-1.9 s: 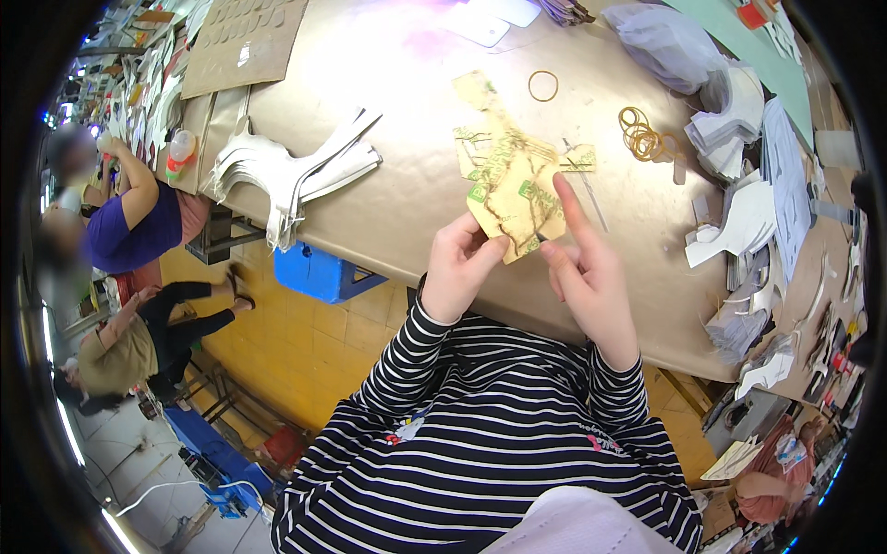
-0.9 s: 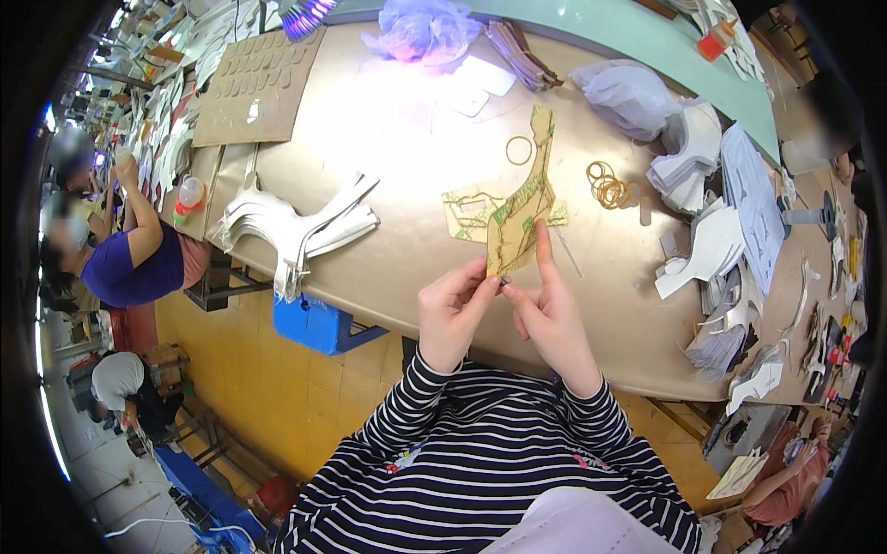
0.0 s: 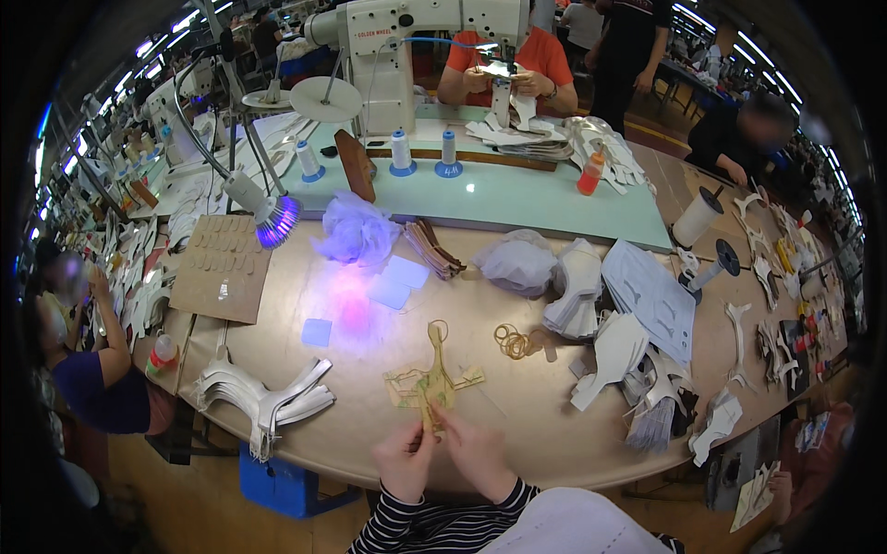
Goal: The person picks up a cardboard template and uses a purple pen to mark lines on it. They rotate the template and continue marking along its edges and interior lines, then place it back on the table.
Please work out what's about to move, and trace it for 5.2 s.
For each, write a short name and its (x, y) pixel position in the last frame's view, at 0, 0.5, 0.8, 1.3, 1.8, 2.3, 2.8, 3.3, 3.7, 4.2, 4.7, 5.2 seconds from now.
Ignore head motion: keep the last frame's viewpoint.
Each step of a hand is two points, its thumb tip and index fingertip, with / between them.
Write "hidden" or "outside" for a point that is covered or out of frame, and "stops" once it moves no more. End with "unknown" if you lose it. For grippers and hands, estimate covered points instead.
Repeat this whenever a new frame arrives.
yellow template with green print: (435, 388) (446, 406) (452, 414) (454, 417) (453, 417) (450, 413) (452, 414) (449, 413) (447, 416) (443, 411) (444, 418) (441, 420)
purple pen-like craft knife: (457, 447) (468, 455) (470, 469) (468, 476) (467, 475) (463, 475) (464, 478) (466, 475) (467, 475) (462, 496) (483, 483) (467, 478)
left hand: (429, 430)/(428, 421) (423, 421)/(421, 401) (431, 436)/(438, 433) (424, 444)/(429, 452) (418, 445)/(426, 436) (423, 442)/(423, 426) (425, 439)/(427, 433) (420, 442)/(424, 451) (418, 443)/(419, 454) (420, 440)/(416, 451) (417, 441)/(421, 445) (414, 444)/(418, 452)
right hand: (443, 423)/(435, 401) (456, 421)/(447, 428) (447, 435)/(442, 448) (434, 443)/(431, 457) (431, 443)/(429, 459) (436, 440)/(431, 454) (435, 440)/(433, 454) (430, 437)/(429, 456) stops

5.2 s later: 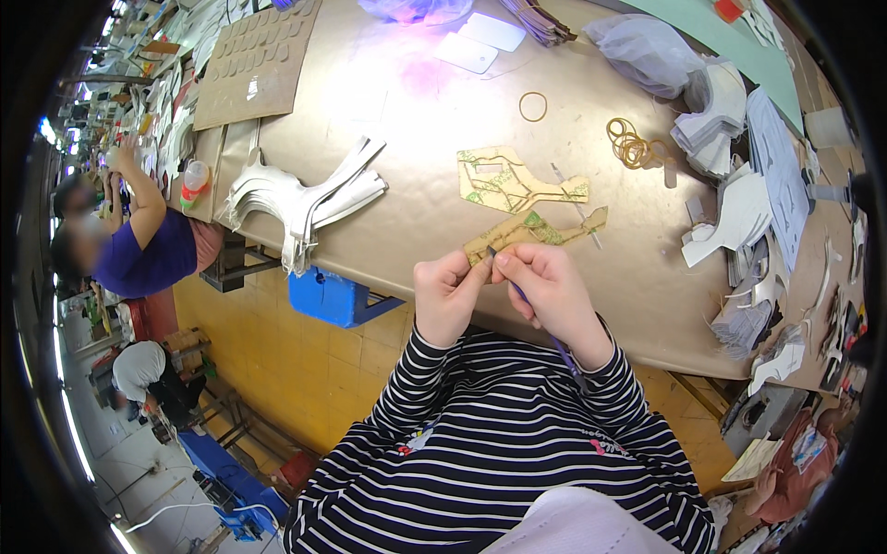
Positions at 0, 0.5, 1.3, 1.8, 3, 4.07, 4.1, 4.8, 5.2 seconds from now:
yellow template with green print: (524, 230) (526, 224) (525, 220) (520, 219) (530, 231) (530, 231) (530, 231) (505, 280) (482, 212)
purple pen-like craft knife: (543, 321) (533, 312) (527, 310) (525, 312) (674, 296) (585, 314) (586, 314) (593, 307) (574, 303)
left hand: (484, 258)/(486, 268) (487, 257)/(493, 259) (483, 257)/(489, 259) (479, 257)/(482, 264) (536, 457)/(542, 453) (530, 244)/(492, 224) (532, 244)/(491, 222) (503, 260)/(506, 244) (523, 270)/(524, 228)
right hand: (501, 254)/(498, 282) (507, 245)/(501, 275) (505, 245)/(495, 274) (501, 244)/(491, 275) (700, 235)/(675, 244) (562, 241)/(556, 195) (564, 242)/(558, 196) (567, 254)/(554, 214) (560, 233)/(546, 208)

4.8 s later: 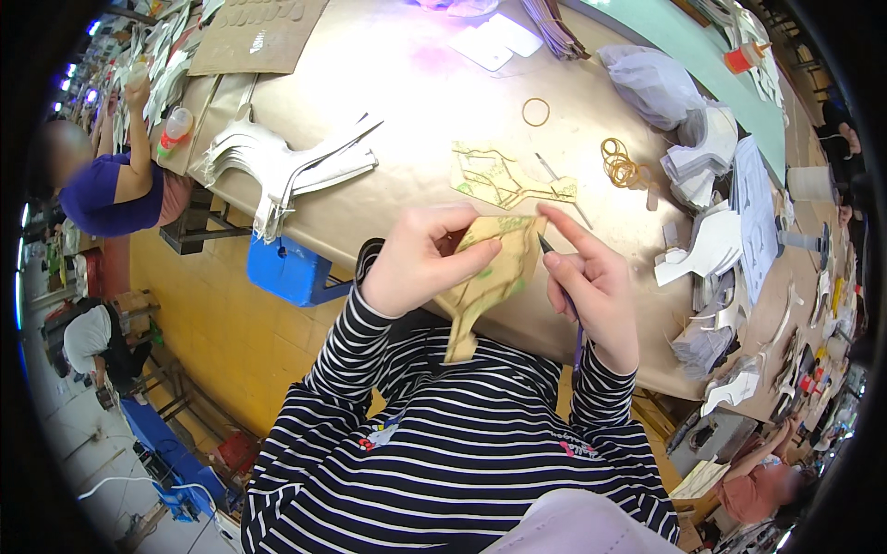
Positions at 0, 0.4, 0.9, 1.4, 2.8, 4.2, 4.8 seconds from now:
yellow template with green print: (491, 270) (476, 200) (448, 228) (445, 237) (466, 297) (459, 276) (446, 245)
purple pen-like craft knife: (572, 307) (556, 300) (537, 314) (533, 341) (514, 350) (542, 327) (541, 327)
left hand: (492, 250)/(494, 236) (506, 265)/(510, 225) (500, 245)/(502, 234) (494, 249)/(493, 233) (489, 254)/(485, 229) (504, 266)/(507, 235) (486, 249)/(490, 233)
right hand: (555, 253)/(544, 214) (553, 231)/(539, 207) (519, 253)/(526, 202) (514, 255)/(526, 201) (504, 254)/(501, 209) (527, 268)/(507, 282) (514, 249)/(496, 273)

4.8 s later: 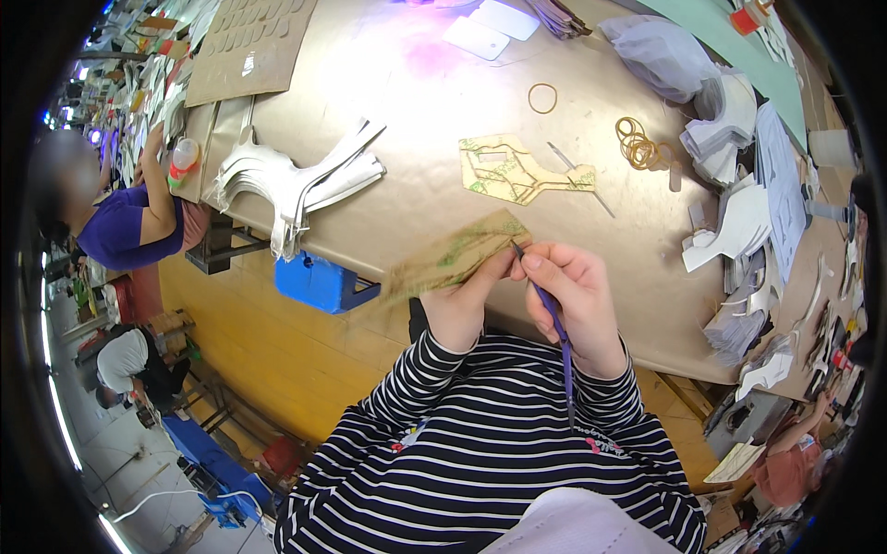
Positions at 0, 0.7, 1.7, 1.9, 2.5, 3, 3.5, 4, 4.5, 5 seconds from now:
yellow template with green print: (460, 253) (436, 259) (444, 261) (430, 247) (450, 284) (439, 205) (482, 201) stops
purple pen-like craft knife: (563, 332) (541, 319) (535, 315) (539, 347) (534, 322) (576, 337) (614, 211) (621, 255) stops
thin silver pen refill: (583, 179) (583, 179) (583, 179) (583, 179) (583, 179) (583, 179) (583, 179) (682, 248) (544, 247) (504, 258)
left hand: (502, 254)/(505, 236) (483, 243)/(485, 225) (476, 240)/(478, 224) (479, 241)/(472, 222) (475, 247)/(473, 232) (493, 229)/(496, 214) (508, 237)/(487, 196) (468, 260)/(469, 235) (505, 252)/(479, 207) (501, 253)/(481, 207)
right hand: (530, 253)/(514, 279) (514, 246)/(496, 265) (512, 241)/(492, 259) (509, 242)/(494, 251) (507, 240)/(488, 260) (550, 263)/(535, 266) (609, 208)/(617, 200) (667, 238)/(665, 222) (566, 264)/(564, 246) (520, 254)/(514, 245)

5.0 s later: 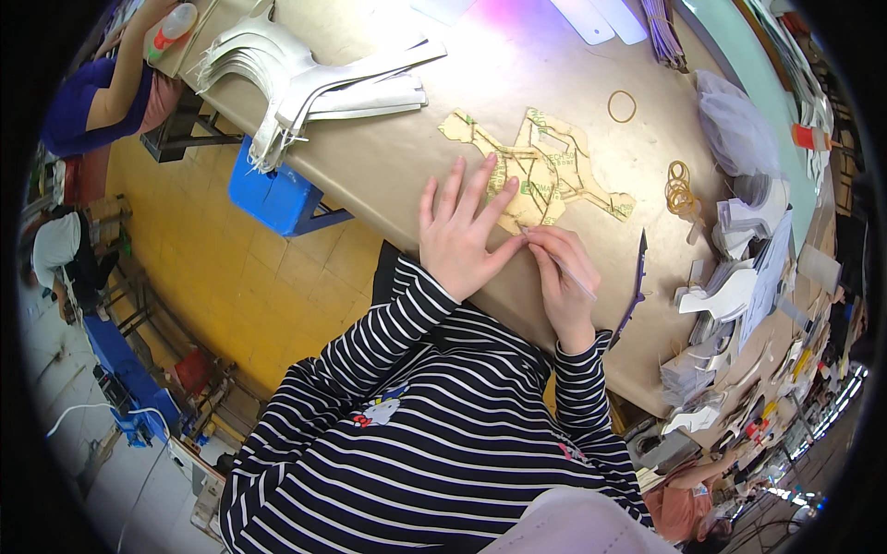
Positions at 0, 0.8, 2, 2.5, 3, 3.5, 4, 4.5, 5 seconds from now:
yellow template with green print: (525, 181) (525, 181) (505, 230) (543, 197) (569, 229) (576, 192) (572, 210) (552, 204) (539, 224)
purple pen-like craft knife: (638, 288) (638, 288) (663, 305) (602, 334) (603, 341) (586, 329) (590, 344) (593, 342) (570, 330)
thin silver pen refill: (560, 263) (572, 279) (643, 273) stops
right hand: (537, 246)/(537, 236) (553, 258)/(554, 249) (681, 292)/(681, 275) (610, 293)/(596, 274) (602, 280)/(593, 245) (582, 271)/(571, 252) (584, 265)/(553, 277) (580, 260)/(553, 281) (564, 253)/(537, 268)

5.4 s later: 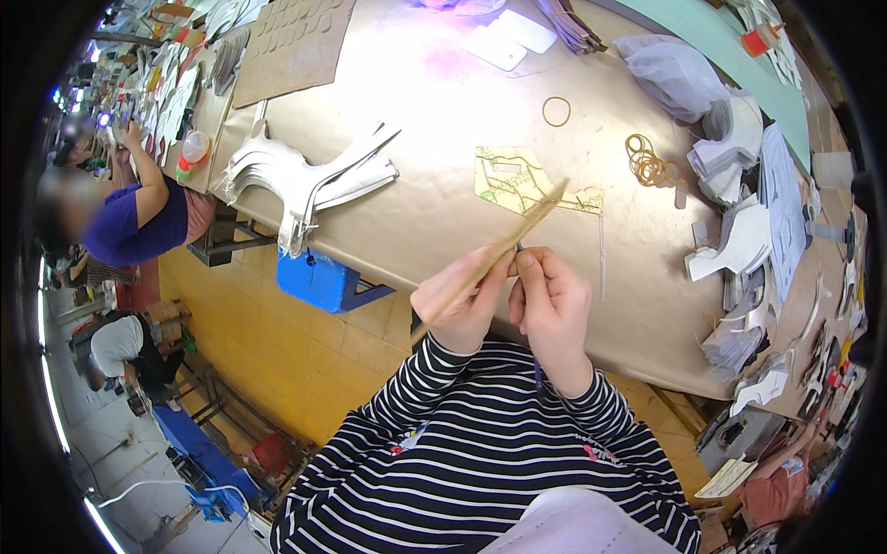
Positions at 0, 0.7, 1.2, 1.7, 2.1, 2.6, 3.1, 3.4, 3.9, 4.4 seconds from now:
yellow template with green print: (502, 247) (480, 229) (474, 225) (483, 241) (483, 240) (476, 234) (477, 227) (481, 232) (477, 219) (482, 223)
purple pen-like craft knife: (535, 353) (529, 320) (525, 318) (527, 327) (525, 334) (522, 342) (520, 350) (511, 352) (531, 351) (519, 352)
left hand: (498, 256)/(495, 238) (483, 251)/(480, 250) (480, 251)/(471, 256) (480, 265)/(476, 257) (473, 264)/(470, 253) (480, 257)/(474, 254) (481, 252)/(476, 253) (482, 254)/(478, 248) (483, 247)/(477, 254) (487, 249)/(476, 259)
right hand: (524, 256)/(504, 270) (497, 255)/(487, 272) (498, 252)/(486, 267) (501, 258)/(490, 276) (499, 255)/(494, 261) (498, 250)/(496, 254) (499, 249)/(494, 262) (497, 249)/(494, 256) (502, 251)/(501, 261) (503, 248)/(500, 261)

